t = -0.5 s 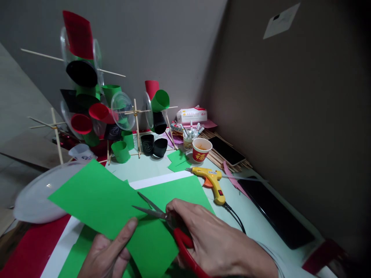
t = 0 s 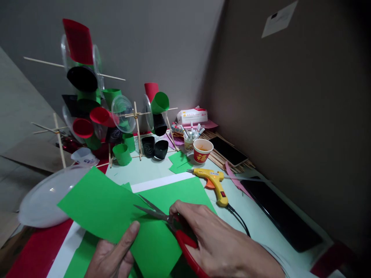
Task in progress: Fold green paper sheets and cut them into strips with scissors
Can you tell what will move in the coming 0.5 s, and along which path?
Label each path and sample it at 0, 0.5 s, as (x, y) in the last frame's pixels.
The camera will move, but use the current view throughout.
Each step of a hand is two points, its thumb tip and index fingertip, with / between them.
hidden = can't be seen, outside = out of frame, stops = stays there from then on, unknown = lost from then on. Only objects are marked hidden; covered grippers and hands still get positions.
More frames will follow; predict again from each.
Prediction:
left hand: (141, 219)/(138, 214) (141, 221)/(134, 233)
right hand: (176, 242)/(177, 233) (180, 235)/(177, 233)

